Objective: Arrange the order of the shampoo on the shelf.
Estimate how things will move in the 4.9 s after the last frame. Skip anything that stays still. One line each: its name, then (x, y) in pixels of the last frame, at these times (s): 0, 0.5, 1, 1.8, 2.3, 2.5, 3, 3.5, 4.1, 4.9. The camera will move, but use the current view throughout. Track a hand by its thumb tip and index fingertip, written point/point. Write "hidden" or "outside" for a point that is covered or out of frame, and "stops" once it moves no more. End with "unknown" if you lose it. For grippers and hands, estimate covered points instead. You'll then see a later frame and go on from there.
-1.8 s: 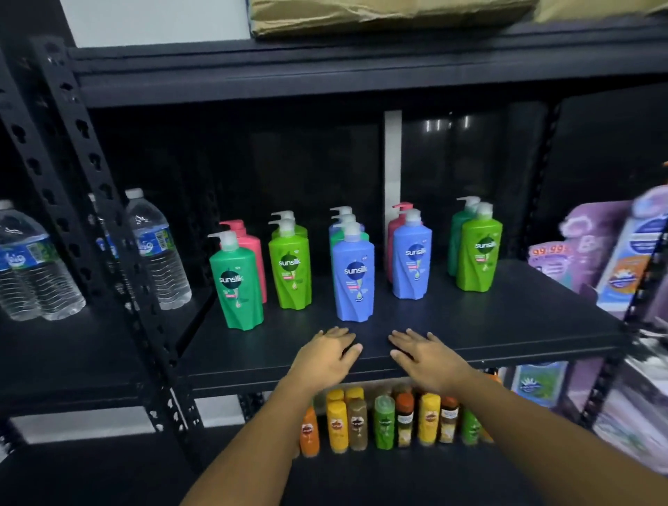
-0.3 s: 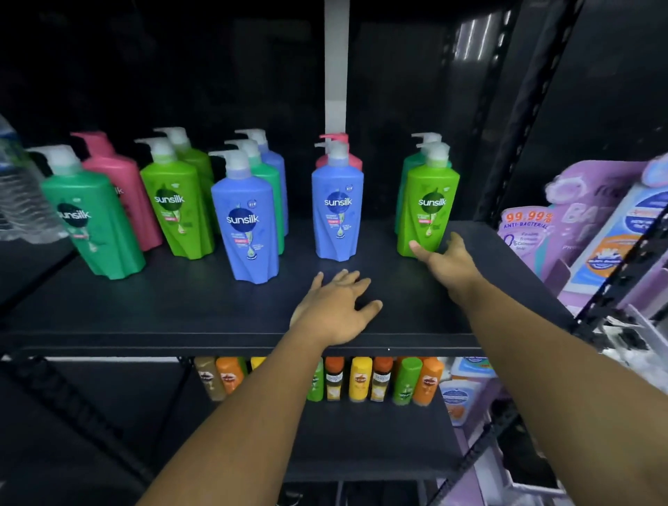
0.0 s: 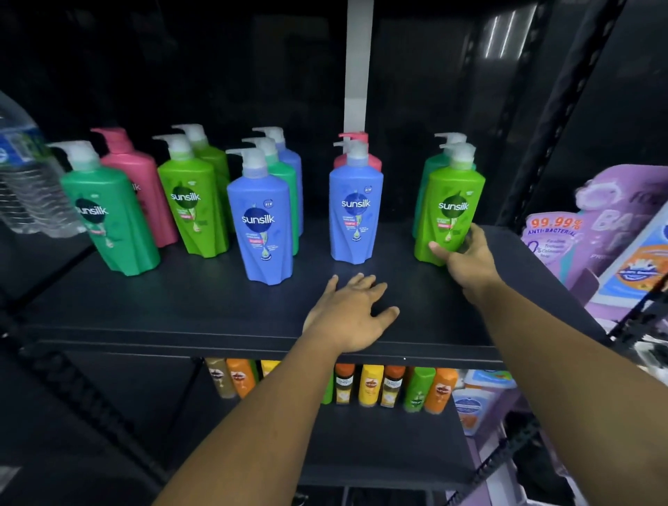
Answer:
lime green Sunsilk pump bottle: (448, 214) (422, 244) (380, 243) (236, 260) (181, 232) (181, 226) stops
teal green Sunsilk pump bottle: (287, 193) (287, 193) (287, 193) (287, 193) (287, 193) (287, 193) (287, 193) (287, 193) (287, 193) (308, 204)
left hand: (395, 305)/(384, 279) (404, 313)/(373, 251) (394, 296)/(360, 244) (256, 313)/(221, 271) (194, 279)/(170, 250) (192, 274)/(174, 249) (181, 266)/(166, 254) (267, 270)/(247, 241) (262, 272)/(235, 227) (253, 276)/(240, 232)
right hand: (427, 244)/(456, 225) (406, 291)/(431, 260) (400, 293)/(391, 263) (287, 312)/(290, 290) (272, 306)/(279, 281) (271, 307)/(278, 282) (271, 307)/(294, 273) (278, 297)/(304, 262) (271, 218)/(284, 200) (277, 217)/(294, 198)

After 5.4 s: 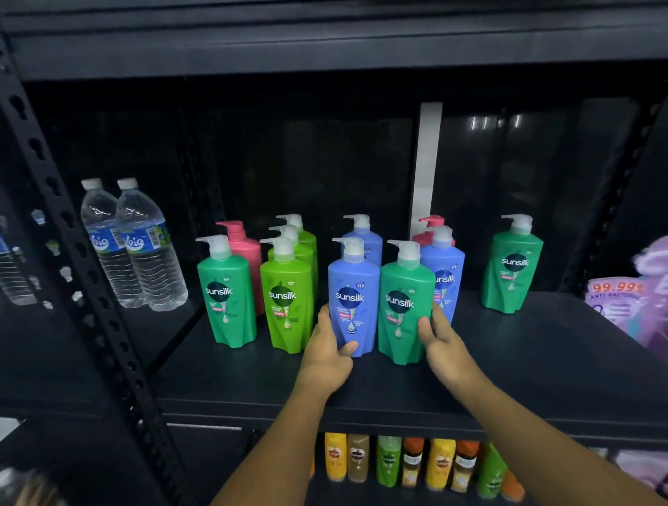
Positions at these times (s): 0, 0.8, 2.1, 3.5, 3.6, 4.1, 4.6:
blue Sunsilk pump bottle: (354, 305) (359, 289) (357, 259) stops
teal green Sunsilk pump bottle: (405, 310) (409, 310) (388, 313) (335, 340) (335, 339) (336, 336) (356, 341)
blue Sunsilk pump bottle: (445, 278) (445, 278) (437, 285) (387, 311) (382, 307) (373, 291) (356, 296)
left hand: (351, 345)/(333, 305) (355, 328)/(342, 297) (402, 354)/(368, 308) (348, 377)/(326, 331) (344, 376)/(327, 332) (337, 375)/(322, 328) (347, 376)/(335, 330)
right hand: (419, 318)/(414, 296) (404, 346)/(420, 320) (427, 324)/(445, 306) (376, 353)/(384, 321) (368, 350)/(378, 321) (364, 338)/(370, 319) (361, 355)/(371, 326)

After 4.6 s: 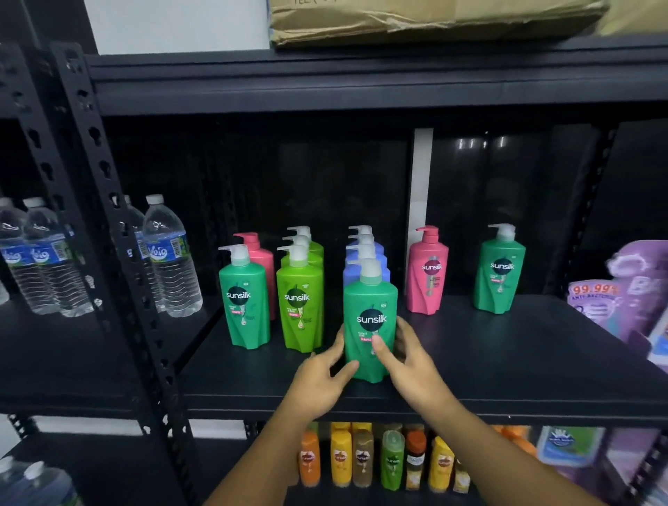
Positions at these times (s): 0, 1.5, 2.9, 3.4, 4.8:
teal green Sunsilk pump bottle: (369, 328) (521, 289) (515, 278) stops
left hand: (358, 366)/(346, 327) (477, 360)/(462, 336) (476, 356)/(457, 336) (450, 372)/(440, 354) (265, 326)/(239, 311)
right hand: (372, 343)/(379, 319) (508, 314)/(527, 294) (500, 372)/(495, 354) (497, 379)/(490, 354) (324, 378)/(329, 352)

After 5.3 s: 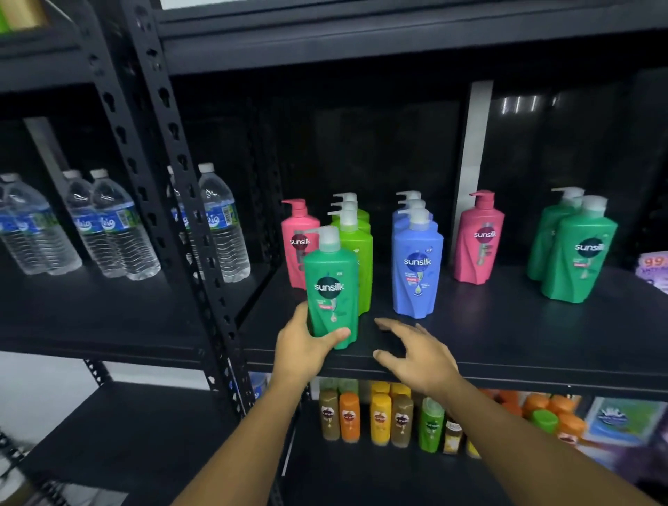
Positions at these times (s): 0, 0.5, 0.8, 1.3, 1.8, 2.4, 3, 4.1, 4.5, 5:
teal green Sunsilk pump bottle: (332, 295) (478, 312) (556, 305) (593, 288) (591, 277) stops
left hand: (347, 333)/(324, 306) (465, 346)/(456, 328) (522, 348)/(507, 328) (541, 330)/(521, 310) (543, 329)/(523, 309) (544, 328)/(524, 308) (544, 327)/(521, 307) (352, 336)/(344, 320) (310, 302)/(295, 289) (322, 276)/(297, 261)
right hand: (378, 350)/(378, 315) (469, 361)/(491, 317) (542, 344)/(560, 314) (588, 320)/(610, 296) (593, 314)/(614, 283) (597, 312)/(628, 273) (573, 328)/(569, 312) (373, 348)/(363, 327) (365, 347)/(359, 323) (366, 344)/(359, 321)

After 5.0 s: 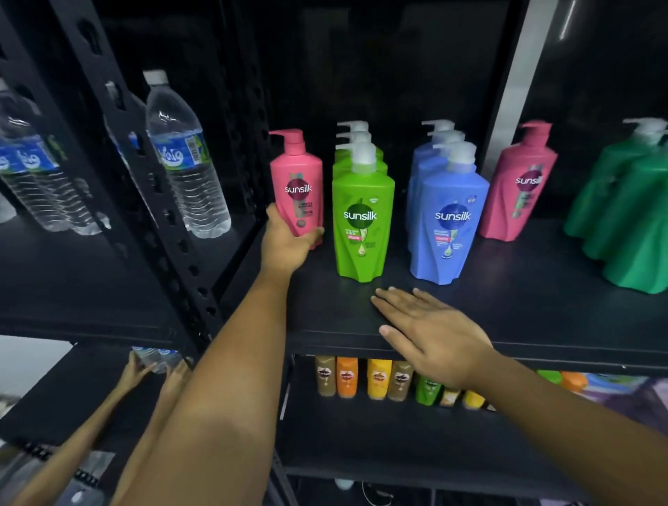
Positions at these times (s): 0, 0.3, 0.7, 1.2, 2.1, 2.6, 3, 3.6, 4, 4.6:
pink Sunsilk pump bottle: (299, 196) (294, 221) (364, 269) (522, 277) (558, 218) (566, 215) (567, 212) (555, 211) (545, 211) (542, 207)
pink Sunsilk pump bottle: (517, 191) (517, 191) (517, 191) (517, 191) (517, 191) (515, 167) (518, 161) stops
left hand: (322, 232)/(290, 213) (321, 262)/(284, 239) (374, 322)/(343, 275) (493, 320)/(479, 297) (541, 295)/(512, 264) (527, 159)/(504, 154) (527, 159)/(509, 154) (545, 243)/(529, 217) (514, 250)/(515, 217) (512, 245)/(508, 220)
right hand: (386, 324)/(374, 291) (386, 325)/(374, 291) (381, 336)/(382, 283) (502, 331)/(523, 273) (546, 267)/(557, 231) (548, 263)/(561, 229) (547, 261)/(563, 225) (539, 253)/(557, 228) (539, 254)/(549, 237) (534, 256)/(560, 228)

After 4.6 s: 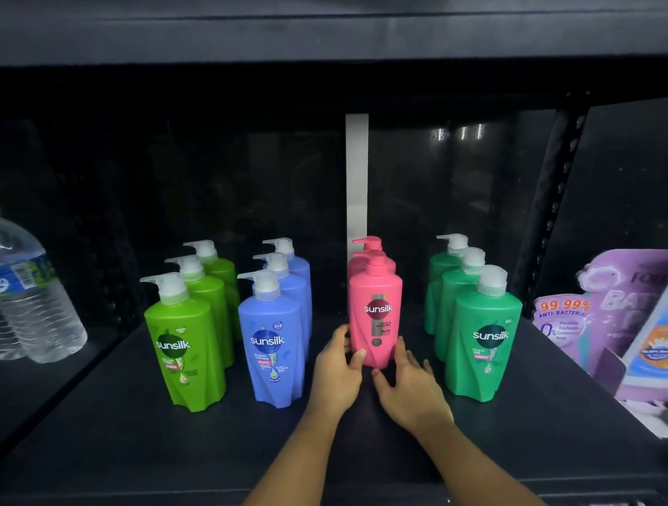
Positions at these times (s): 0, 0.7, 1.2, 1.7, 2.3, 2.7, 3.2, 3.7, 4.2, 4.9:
left hand: (360, 354)/(356, 328) (359, 390)/(349, 360) (281, 461)/(282, 424) (206, 389)/(151, 349) (198, 390)/(142, 357) (264, 452)/(258, 415) (406, 440)/(390, 402) (405, 441)/(391, 401) (394, 441)/(379, 407) outside
right hand: (378, 367)/(405, 333) (385, 377)/(394, 375) (327, 437)/(329, 411) (248, 404)/(297, 362) (257, 406)/(290, 376) (345, 473)/(352, 431) (457, 411)/(511, 376) (480, 391)/(515, 348) (442, 435)/(443, 403) outside

